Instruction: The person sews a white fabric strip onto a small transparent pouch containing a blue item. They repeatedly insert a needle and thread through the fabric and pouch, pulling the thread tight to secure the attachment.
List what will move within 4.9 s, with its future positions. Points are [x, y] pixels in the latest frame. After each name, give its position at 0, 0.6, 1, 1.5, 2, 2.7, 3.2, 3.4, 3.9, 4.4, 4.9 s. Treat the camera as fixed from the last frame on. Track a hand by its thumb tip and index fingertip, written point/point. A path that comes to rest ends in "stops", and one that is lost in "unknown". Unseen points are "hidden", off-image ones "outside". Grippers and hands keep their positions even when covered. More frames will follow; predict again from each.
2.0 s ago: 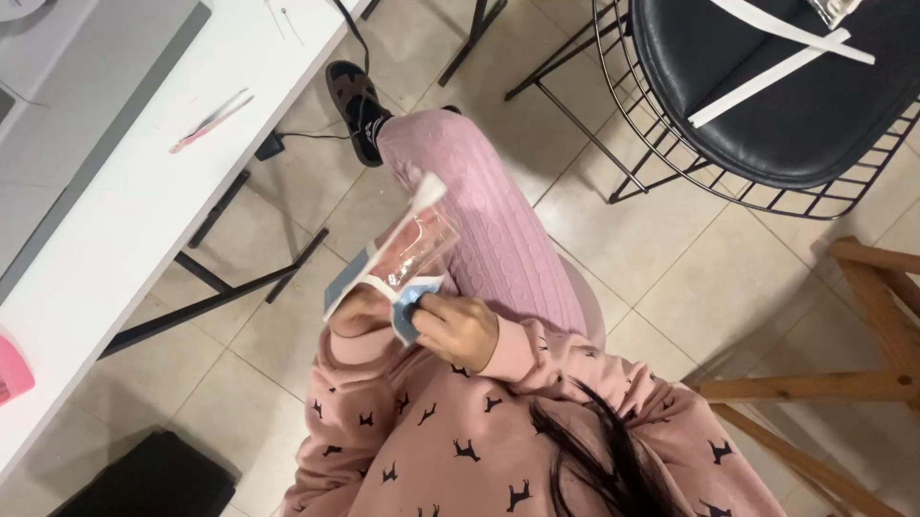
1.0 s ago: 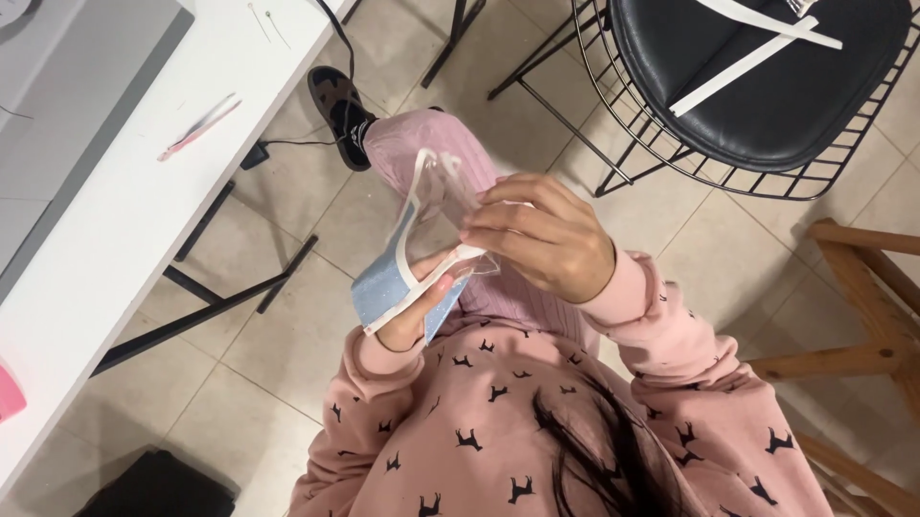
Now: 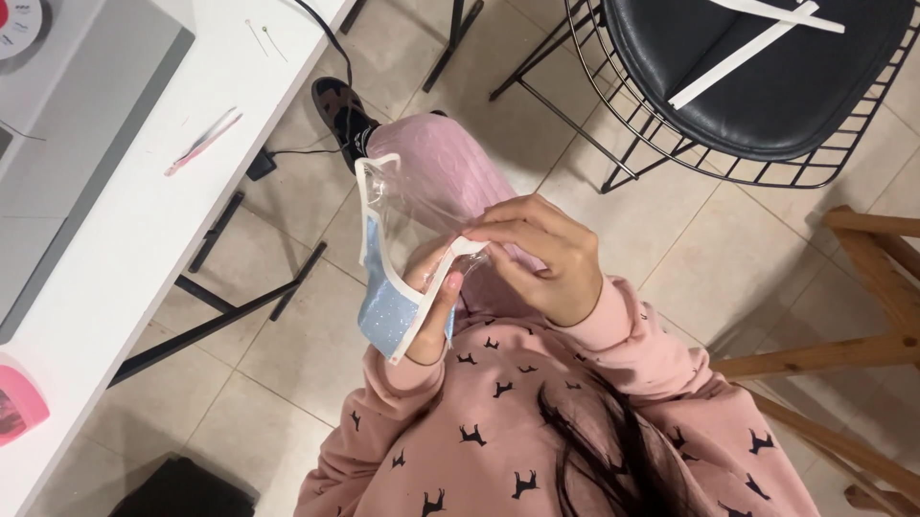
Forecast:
transparent pouch with blue panel and white trim: [413, 256] [490, 269] [498, 313] [504, 313] [506, 309] [509, 316] [513, 318] [517, 322] [516, 304] [477, 187] [426, 224]
white fabric strip: [463, 247] [476, 233] [480, 260] [497, 255] [501, 246] [577, 186] [589, 165] [618, 193] [620, 188] [487, 251] [462, 256]
left hand: [462, 268]/[458, 235] [470, 419]/[496, 406] [461, 270]/[464, 259] [476, 262]/[479, 254] [481, 260]/[482, 242] [488, 262]/[491, 251] [492, 265]/[496, 258] [496, 269]/[497, 265] [501, 281]/[495, 276] [470, 263]/[484, 256] [451, 280]/[466, 281]
right hand: [485, 241]/[473, 238] [489, 228]/[486, 219] [486, 256]/[485, 250] [495, 256]/[491, 242] [500, 248]/[499, 233] [502, 259]/[505, 259] [497, 264]/[502, 262] [506, 267]/[511, 266] [521, 257]/[526, 255] [503, 248]/[502, 247] [468, 254]/[471, 260]

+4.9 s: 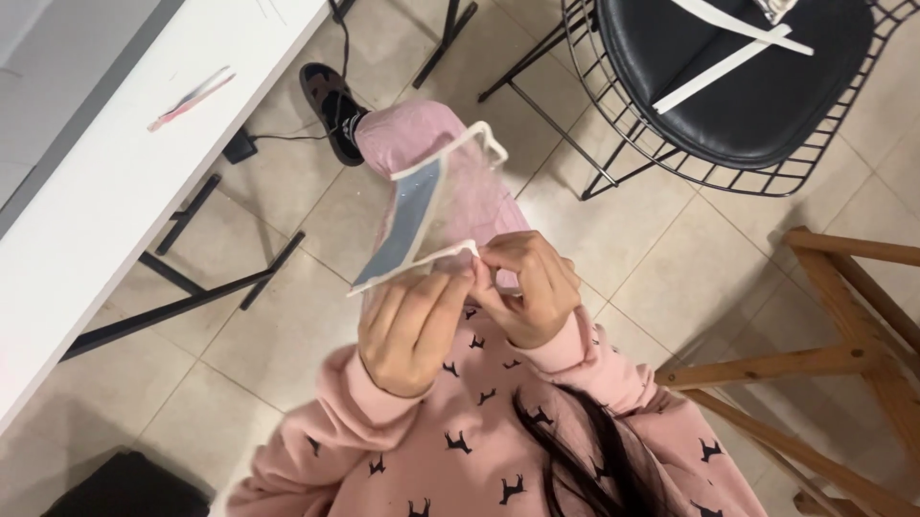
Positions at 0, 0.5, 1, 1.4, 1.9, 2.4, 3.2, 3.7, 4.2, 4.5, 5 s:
transparent pouch with blue panel and white trim: [434, 213] [420, 182] [397, 175] [412, 192] [455, 235] [494, 241] [485, 205] [482, 207] [496, 198] [499, 199] [510, 201]
white fabric strip: [469, 248] [413, 238] [414, 309] [357, 230] [301, 246] [361, 222] [384, 198] [379, 198] [388, 174] [387, 163] [390, 171]
left hand: [457, 272]/[472, 274] [423, 244]/[410, 244] [379, 222]/[377, 224] [351, 227]/[351, 232] [400, 253]/[393, 253] [484, 282]/[477, 273] [481, 265]/[494, 267] [487, 270]/[493, 267] [493, 261]/[496, 257] [500, 260]/[497, 252] [500, 256]/[494, 249]
right hand: [474, 247]/[476, 254] [422, 256]/[422, 258] [424, 214]/[446, 187] [479, 270]/[464, 272] [741, 258]/[730, 256] [602, 240]/[581, 224] [496, 252]/[518, 260] [493, 250]/[508, 255] [493, 245]/[498, 250] [497, 248]/[504, 250] [503, 240]/[495, 240]

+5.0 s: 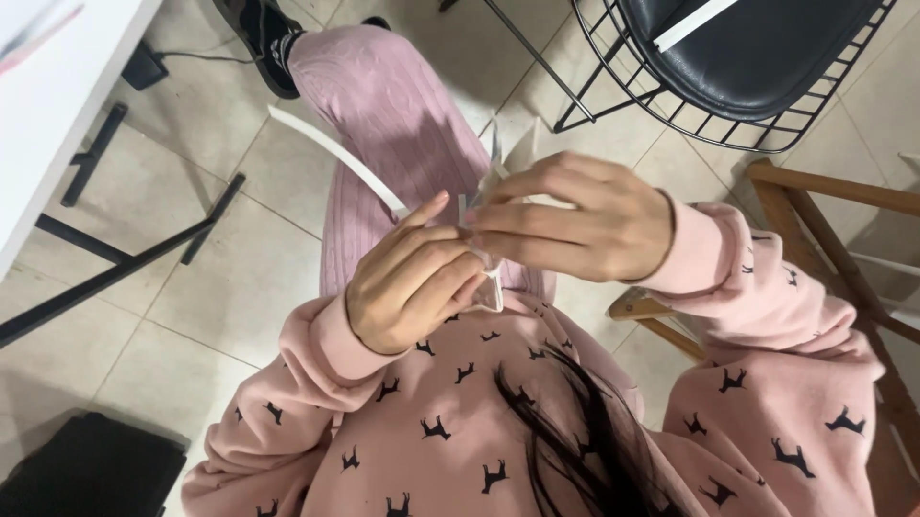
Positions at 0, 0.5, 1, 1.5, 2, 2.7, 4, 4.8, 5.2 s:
transparent pouch with blue panel and white trim: [500, 194] [471, 228] [479, 226] [480, 225] [488, 229] [491, 226] [482, 224] [499, 246] [491, 250]
white fabric strip: [345, 155] [309, 170] [311, 214] [277, 232] [304, 248] [322, 245] [319, 288] [300, 220] [309, 190]
left hand: [487, 262]/[479, 254] [439, 231]/[438, 246] [472, 247]/[461, 243] [491, 258]/[475, 242] [478, 252]/[478, 245] [500, 267]/[495, 261] [513, 275]/[512, 278] [506, 274]/[506, 278] [505, 276]/[498, 278]
right hand: [491, 244]/[482, 245] [710, 286]/[679, 325] [824, 258]/[787, 279] [492, 243]/[498, 241] [521, 245]/[519, 238] [512, 296]/[508, 299] [515, 298]/[513, 309] [553, 252]/[546, 241] [518, 260]/[502, 244]

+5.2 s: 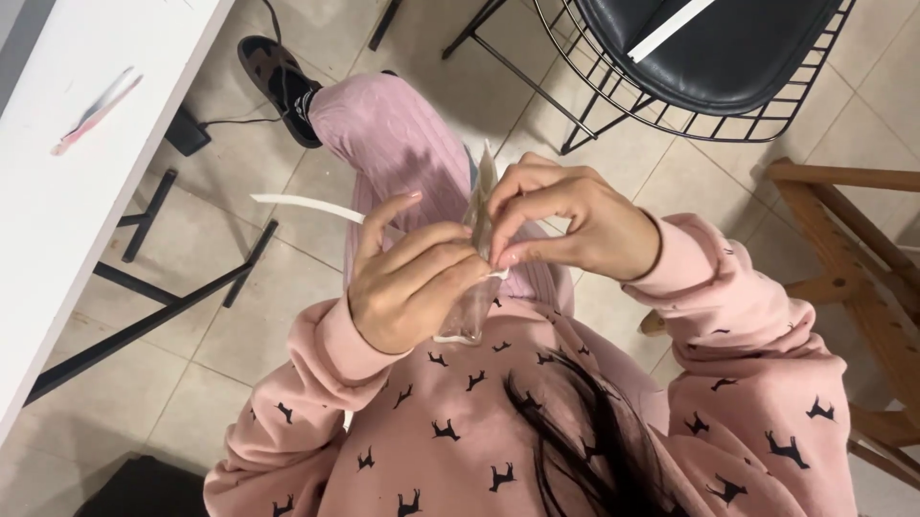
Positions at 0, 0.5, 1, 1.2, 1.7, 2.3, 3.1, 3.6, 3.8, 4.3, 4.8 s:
transparent pouch with blue panel and white trim: [477, 244] [476, 257] [480, 256] [477, 265] [478, 265] [484, 262] [489, 252] [504, 227] [505, 223] [456, 253] [438, 253]
white fabric strip: [313, 204] [318, 226] [330, 204] [326, 230] [377, 194] [331, 270] [334, 249] [348, 213] [350, 204] [295, 279] [280, 303]
sewing needle with thread: hidden hidden hidden hidden hidden [545, 265] [546, 252] [533, 225] [506, 263] hidden hidden
left hand: [490, 265]/[487, 269] [486, 266]/[485, 263] [487, 262]/[487, 252] [479, 269]/[478, 250] [481, 250]/[484, 246] [507, 333]/[514, 334] [513, 320]/[513, 310] [506, 285]/[501, 281] [502, 276]/[493, 272] [457, 249]/[453, 245] [438, 241]/[430, 244]
right hand: [503, 252]/[489, 239] outside [497, 274]/[511, 269] [504, 269]/[522, 271] [508, 258]/[520, 266] [523, 317]/[522, 323] [516, 300]/[516, 301] [513, 285]/[509, 280] [515, 260]/[512, 258] [479, 270]/[473, 266] [793, 499]/outside

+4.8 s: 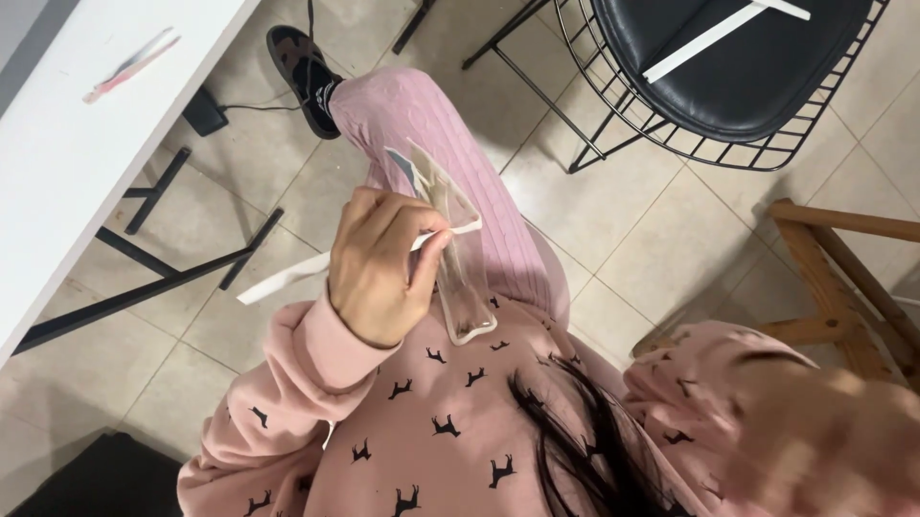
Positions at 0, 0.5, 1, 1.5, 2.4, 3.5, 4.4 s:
transparent pouch with blue panel and white trim: [453, 241] [457, 248] [460, 247] [461, 240] [456, 239] [487, 242] [409, 208]
white fabric strip: [290, 276] [302, 267] [460, 225] [429, 236] [302, 283] [326, 238] [312, 340]
sewing needle with thread: hidden hidden hidden [467, 245] [467, 242] [526, 132] hidden
left hand: [454, 229]/[445, 231] [465, 226]/[463, 227] [449, 223]/[450, 223] [449, 228]/[451, 229] [454, 234]/[456, 236] [471, 258]/[475, 248] [473, 302]/[460, 264]
right hand: [794, 509]/outside [483, 239]/[486, 236] [481, 218]/[486, 221] [475, 255]/[481, 257] [474, 248]/[473, 247] [533, 125]/[527, 107] [482, 224]/[473, 223]

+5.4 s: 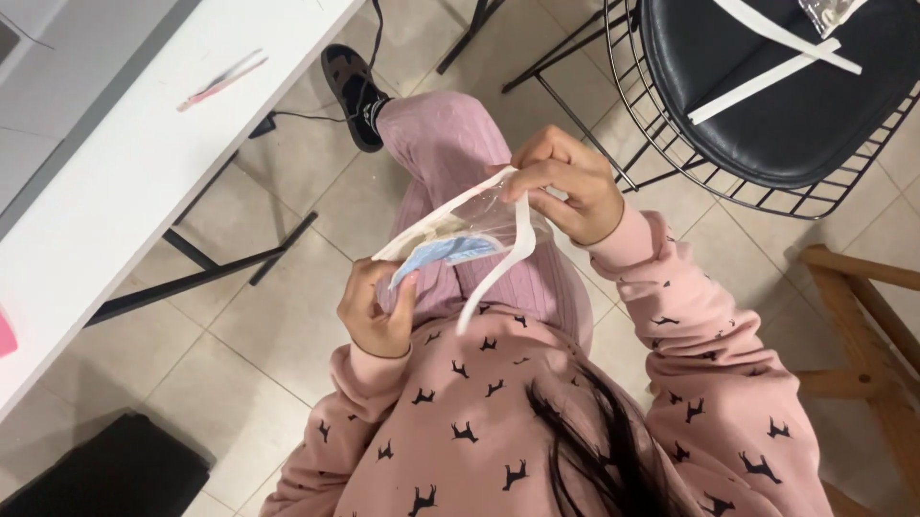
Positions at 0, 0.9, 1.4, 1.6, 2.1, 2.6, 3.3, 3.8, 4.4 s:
transparent pouch with blue panel and white trim: [453, 233] [438, 213] [412, 226] [401, 222] [415, 232] [489, 187] [474, 266] stops
white fabric strip: [500, 270] [485, 219] [493, 214] [495, 212] [484, 193] [485, 186] [475, 225] [474, 227] [471, 232]
left hand: [417, 273]/[403, 269] [454, 261]/[465, 201] [485, 284]/[430, 203] [477, 287]/[453, 214] [503, 268]/[431, 207] [437, 392]/[479, 393] [455, 243]/[459, 221] [449, 234]/[453, 219] [449, 241]/[453, 226]
right hand: [522, 198]/[506, 198] [483, 279]/[507, 229] [510, 220]/[509, 205] [508, 213]/[508, 204] [494, 214]/[495, 212] [509, 192]/[512, 179] [482, 228]/[482, 227] [476, 235]/[478, 232] [479, 238]/[484, 236]

